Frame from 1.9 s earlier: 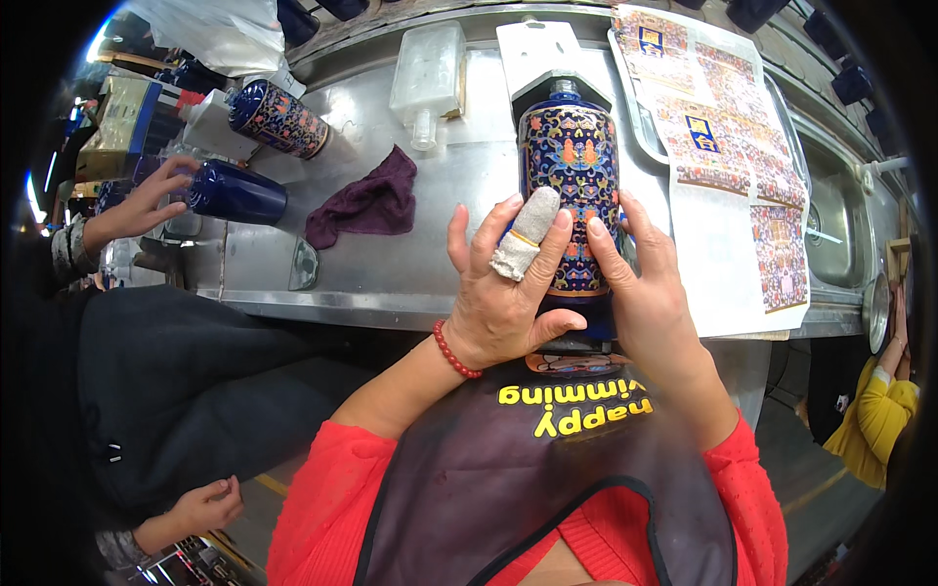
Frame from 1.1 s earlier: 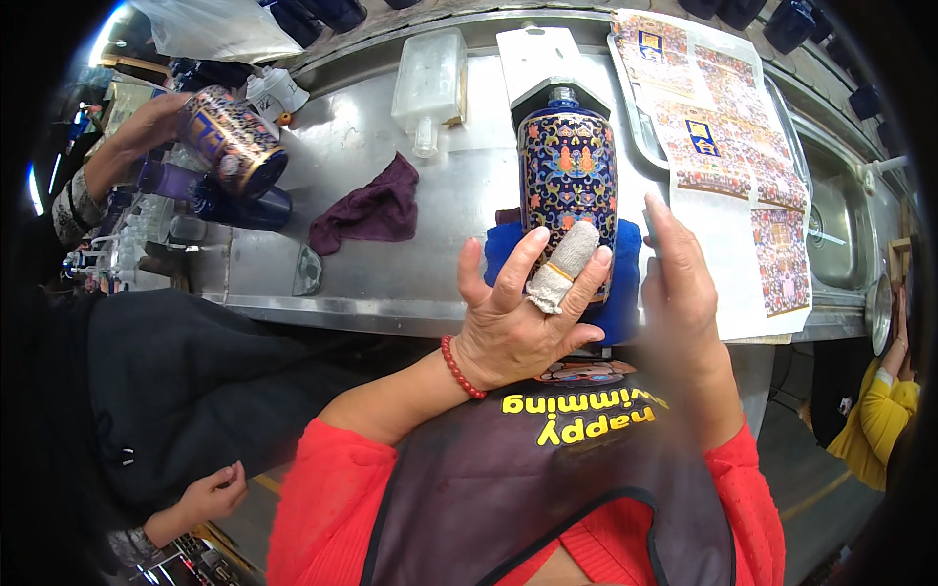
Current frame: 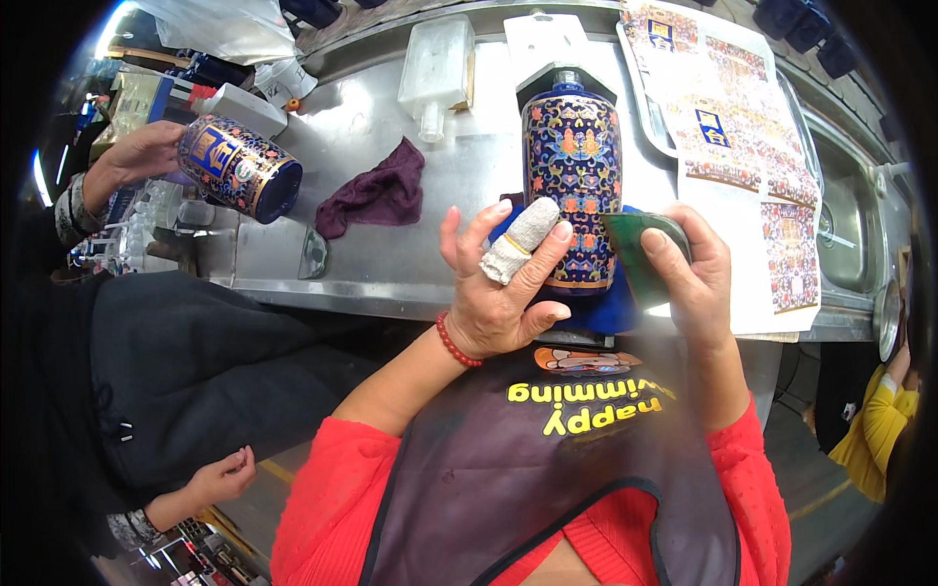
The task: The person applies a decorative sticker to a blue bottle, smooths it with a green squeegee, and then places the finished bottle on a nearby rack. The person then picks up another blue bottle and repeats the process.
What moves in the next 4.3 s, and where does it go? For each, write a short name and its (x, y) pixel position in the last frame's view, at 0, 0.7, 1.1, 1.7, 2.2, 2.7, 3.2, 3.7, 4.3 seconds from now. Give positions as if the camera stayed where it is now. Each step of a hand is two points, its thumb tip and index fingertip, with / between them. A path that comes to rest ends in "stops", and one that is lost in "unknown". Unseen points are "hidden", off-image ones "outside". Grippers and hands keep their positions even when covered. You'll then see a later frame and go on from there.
blue bottle with floral decal: (572, 182) (569, 178) (579, 169) (579, 169) (577, 166) (572, 157) (574, 184) stops
left hand: (573, 315)/(561, 230) (571, 304)/(567, 231) (590, 319)/(595, 247) (583, 324)/(591, 253) (585, 308)/(595, 269) (576, 316)/(587, 274) (557, 327)/(555, 264) (573, 323)/(573, 267) (559, 312)/(555, 263)
right hand: (649, 236)/(643, 225) (632, 269)/(595, 218) (645, 256)/(620, 204) (647, 258)/(623, 205) (645, 250)/(622, 198) (631, 255)/(625, 204) (617, 303)/(606, 269) (616, 287)/(626, 240) (611, 299)/(587, 274)

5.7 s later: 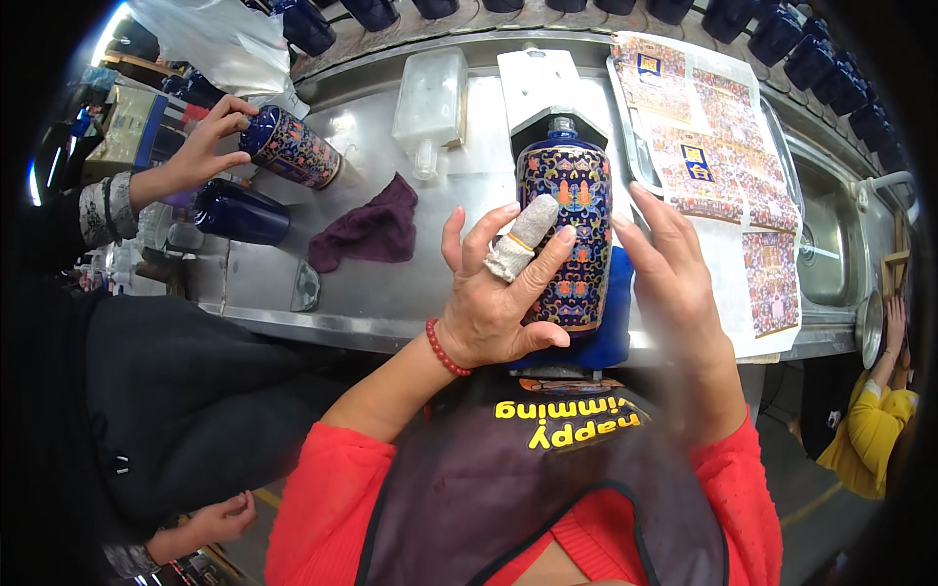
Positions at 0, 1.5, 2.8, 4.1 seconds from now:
left hand: (573, 341)/(556, 226) (544, 340)/(529, 224) (564, 328)/(504, 248) (579, 244)/(562, 160)
right hand: (637, 259)/(614, 218) (600, 334)/(583, 312) (588, 274)/(592, 261) (654, 174)/(615, 139)

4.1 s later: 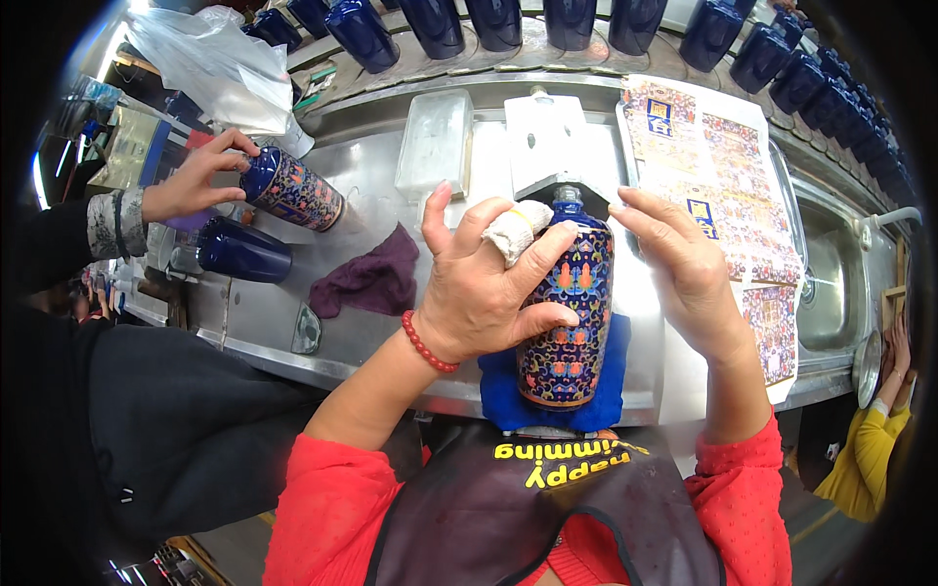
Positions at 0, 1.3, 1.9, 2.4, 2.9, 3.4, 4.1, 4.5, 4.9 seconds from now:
green squeegee: hidden (639, 229) (633, 245) (638, 252) (639, 253) (657, 257) (661, 270) (639, 217) (630, 238)
left hand: (577, 319)/(565, 230) (600, 351)/(602, 244) (582, 335)/(570, 230) (579, 340)/(563, 229) (582, 322)/(576, 226) (580, 415)/(607, 335) (561, 349)/(549, 219) (564, 318)/(556, 226) (568, 307)/(561, 223)
right hand: (658, 242)/(622, 209) (655, 251)/(637, 198) (638, 224)/(630, 202) (643, 241)/(633, 225) (644, 242)/(634, 223) (664, 239)/(661, 208) (664, 254)/(661, 224) (635, 206)/(626, 165) (646, 270)/(608, 220)

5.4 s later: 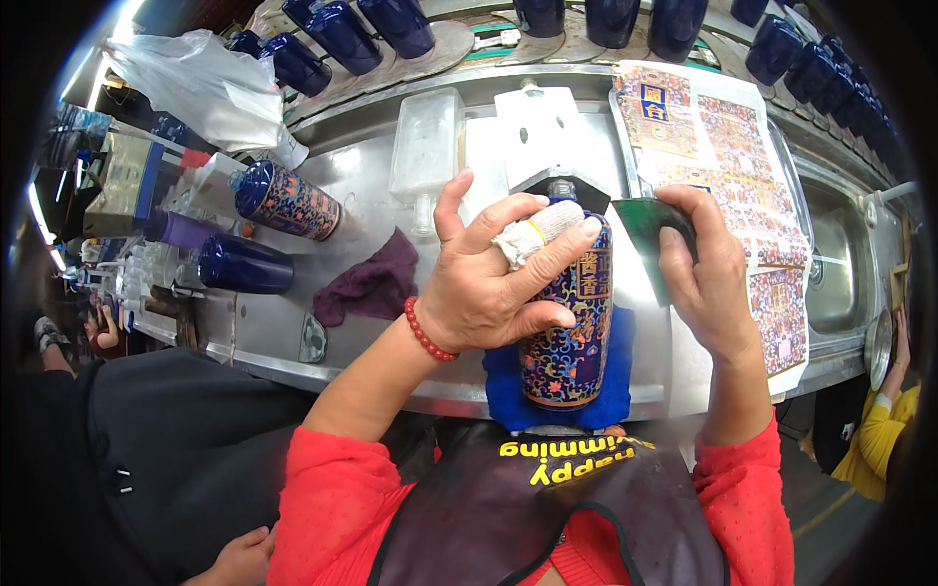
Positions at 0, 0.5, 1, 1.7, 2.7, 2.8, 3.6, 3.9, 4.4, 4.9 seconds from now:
green squeegee: (651, 240) (632, 210) (581, 203) (674, 272) (684, 285) (683, 286) (674, 288) (677, 288) (643, 245) (652, 233)
left hand: (576, 325)/(570, 225) (559, 301)/(552, 208) (582, 419)/(545, 301) (579, 348)/(577, 216) (528, 315)/(534, 221) (527, 314)/(522, 221) (568, 321)/(558, 224) (573, 303)/(564, 221) (569, 304)/(555, 222) (574, 326)/(591, 237)
right hand: (672, 235)/(661, 194) (624, 201)/(619, 167) (569, 181)/(568, 151) (675, 248)/(674, 229) (681, 265)/(681, 244) (680, 265)/(680, 245) (675, 268)/(676, 250) (678, 267)/(678, 249) (640, 234)/(639, 209) (646, 211)/(648, 194)

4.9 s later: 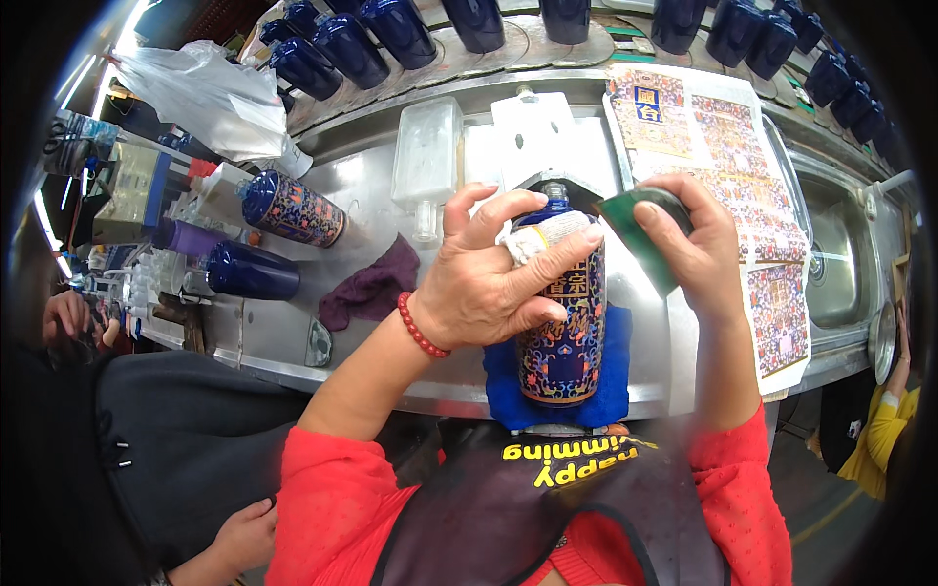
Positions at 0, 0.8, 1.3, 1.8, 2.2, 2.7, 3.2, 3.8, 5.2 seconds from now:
green squeegee: (643, 231) (675, 273) (674, 273) (667, 269) (666, 270) (606, 231) (652, 265) hidden hidden
left hand: (566, 323)/(582, 237) (536, 295)/(551, 224) (546, 283)/(562, 214) (549, 277)/(553, 225) (556, 275)/(555, 223) (540, 304)/(535, 226) (582, 294)/(609, 229) (513, 302)/(508, 223) (528, 281)/(530, 208)
right hand: (637, 210)/(639, 193) (679, 250)/(679, 233) (673, 250)/(673, 233) (668, 250)/(669, 228) (665, 247)/(666, 229) (606, 204)/(611, 192) (657, 241)/(654, 226) (630, 362)/(621, 325) (587, 376)/(605, 322)

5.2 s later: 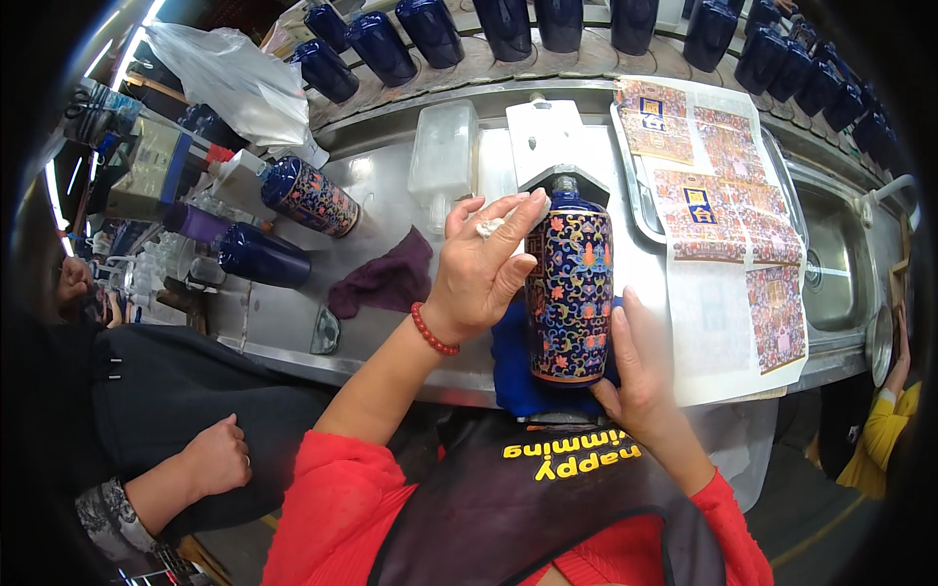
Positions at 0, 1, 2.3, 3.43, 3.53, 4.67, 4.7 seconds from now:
left hand: (542, 262)/(544, 196) (555, 262)/(563, 203) (558, 258)/(570, 202) (580, 256)/(597, 208) (575, 252)/(592, 203) (593, 281)/(612, 229) (587, 294)/(607, 243)

